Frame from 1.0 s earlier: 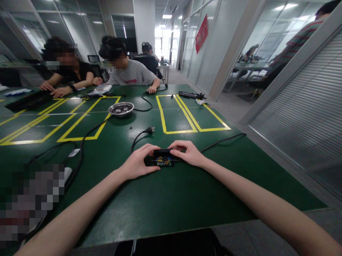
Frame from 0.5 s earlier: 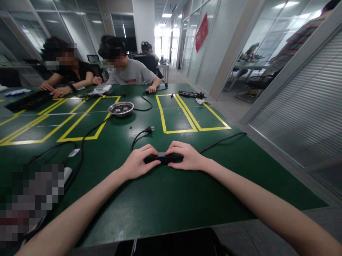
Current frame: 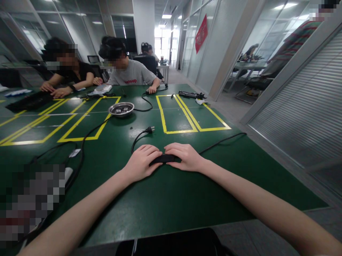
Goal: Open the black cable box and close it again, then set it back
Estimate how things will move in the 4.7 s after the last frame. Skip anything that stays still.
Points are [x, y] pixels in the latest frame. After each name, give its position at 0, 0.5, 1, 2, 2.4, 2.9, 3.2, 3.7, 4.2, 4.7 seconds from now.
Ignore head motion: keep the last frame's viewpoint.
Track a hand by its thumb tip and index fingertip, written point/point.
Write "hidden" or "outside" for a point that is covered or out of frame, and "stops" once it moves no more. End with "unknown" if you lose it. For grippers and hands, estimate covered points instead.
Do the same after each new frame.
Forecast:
black cable box lid: [165, 156] [159, 154] [164, 159] [164, 162] [186, 131] [210, 124] [224, 116] [223, 118] [222, 120] [221, 125]
black cable box base: [165, 161] [159, 160] [164, 155] [162, 157] [186, 129] [210, 121] [223, 115] [217, 122] [212, 128] [212, 128]
right hand: [167, 163]/[165, 158] [166, 163]/[165, 158] [165, 163]/[161, 154] [165, 169]/[156, 158] [184, 133]/[182, 125] [208, 123]/[210, 118] [221, 117]/[224, 113] unknown

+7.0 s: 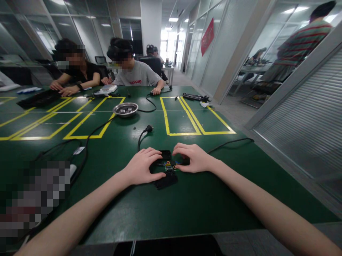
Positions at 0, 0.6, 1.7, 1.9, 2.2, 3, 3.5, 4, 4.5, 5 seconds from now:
black cable box base: [166, 182] [166, 182] [166, 182] [166, 182] [166, 170] [163, 164] stops
circuit board with black power cord: [169, 166] [164, 160] [163, 168] [164, 167] [164, 164] stops
left hand: [164, 175]/[164, 161] [162, 168]/[163, 154] [154, 171]/[154, 171] [155, 170]/[154, 171] [154, 166]/[155, 165] [151, 161]/[151, 164] [158, 167]/[158, 145] [158, 167]/[162, 144] stops
right hand: [176, 166]/[174, 159] [166, 160]/[175, 160] [166, 170]/[176, 169] [169, 167]/[177, 166] [175, 164]/[175, 164] [173, 163]/[172, 163] [167, 157]/[163, 148] [170, 155]/[164, 148] stops

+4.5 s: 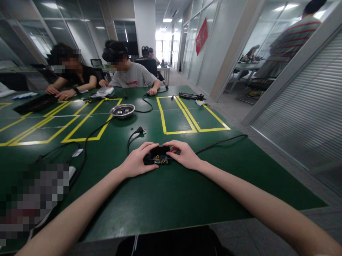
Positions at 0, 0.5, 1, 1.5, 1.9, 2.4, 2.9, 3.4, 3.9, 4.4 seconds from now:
black cable box lid: [160, 150] [161, 150] [161, 150] [161, 154] [161, 156] [158, 154] [163, 157] [162, 158] [162, 162] [198, 122]
black cable box base: [160, 164] [160, 164] [160, 164] [161, 163] [161, 161] [159, 160] [163, 155] [162, 154] [161, 158] [198, 119]
left hand: [157, 166]/[160, 146] [157, 166]/[160, 144] [157, 166]/[160, 144] [157, 164]/[157, 155] [159, 161]/[159, 154] [161, 161]/[160, 152] [160, 161]/[157, 155] [161, 160]/[157, 156] [158, 156]/[156, 158] [157, 159]/[161, 154]
right hand: [168, 153]/[162, 147] [168, 153]/[162, 147] [168, 152]/[161, 148] [167, 159]/[163, 155] [166, 160]/[163, 157] [167, 160]/[162, 163] [164, 161]/[161, 155] [164, 163]/[159, 154] [164, 167]/[153, 155] [196, 125]/[196, 117]

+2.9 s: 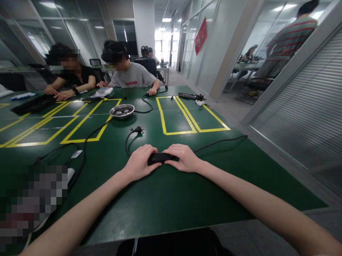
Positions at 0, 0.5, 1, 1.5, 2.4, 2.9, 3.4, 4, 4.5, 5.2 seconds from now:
black cable box lid: [163, 159] [162, 159] [162, 163] [198, 122] [217, 125] [217, 126] [217, 124] [203, 129] [162, 164] [158, 146]
black cable box base: [163, 156] [162, 155] [161, 159] [198, 119] [209, 129] [209, 129] [209, 128] [195, 132] [165, 180] [160, 174]
circuit board with black power cord: hidden hidden hidden hidden [210, 126] [211, 128] [215, 125] [200, 129] [164, 168] [172, 158]
left hand: [160, 162]/[157, 156] [161, 161]/[157, 157] [158, 156]/[156, 159] [157, 160]/[161, 155] [157, 161]/[160, 160] [157, 161]/[159, 161] [157, 162]/[159, 161] [157, 161]/[159, 161] [163, 179]/[159, 170] [160, 167]/[158, 148]
right hand: [164, 162]/[161, 156] [164, 164]/[159, 155] [164, 168]/[153, 156] [196, 126]/[196, 117] [213, 125]/[215, 123] [220, 122]/[220, 122] [210, 127]/[214, 123] [200, 133]/[199, 129] [168, 171]/[160, 165] [179, 160]/[182, 155]

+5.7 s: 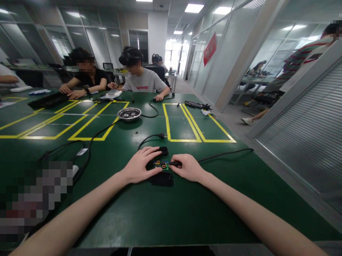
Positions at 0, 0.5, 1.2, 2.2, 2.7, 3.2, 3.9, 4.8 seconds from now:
black cable box lid: [161, 151] [159, 152] [159, 152] [159, 152] [159, 152] [159, 152] [161, 154] [163, 163]
black cable box base: [162, 180] [162, 180] [162, 180] [162, 180] [161, 169] [162, 169] [162, 169] [162, 172]
circuit board with black power cord: [162, 166] [160, 166] [161, 179] [160, 166] [162, 166] stops
left hand: [160, 169]/[160, 155] [155, 160]/[145, 168] [154, 181]/[152, 178] [146, 156]/[147, 159] [149, 162]/[146, 167] [151, 160]/[149, 165] [151, 157]/[150, 160] [156, 173]/[158, 165]
right hand: [170, 168]/[173, 169] [168, 167]/[177, 168] [168, 175]/[178, 182] [174, 160]/[173, 163] [171, 162]/[176, 166] [172, 161]/[162, 151] [173, 161]/[165, 158] [169, 170]/[170, 167]

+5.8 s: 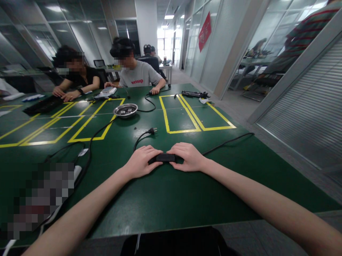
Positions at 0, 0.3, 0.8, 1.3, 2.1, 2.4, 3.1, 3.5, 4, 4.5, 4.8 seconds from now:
black cable box lid: [166, 156] [160, 155] [165, 158] [163, 160] [167, 156] [193, 127] [214, 124] [214, 123] [221, 122] [224, 122] [221, 123]
black cable box base: [166, 161] [161, 160] [165, 155] [163, 156] [167, 152] [193, 125] [213, 122] [213, 123] [213, 126] stops
right hand: [171, 162]/[165, 157] [171, 161]/[161, 159] [169, 160]/[164, 154] [167, 156]/[163, 154] [171, 160]/[169, 153] [192, 131]/[194, 128] [212, 126]/[216, 125] [213, 126]/[215, 123] [217, 123]/[224, 116] [218, 121]/[226, 110] [215, 127]/[216, 123]

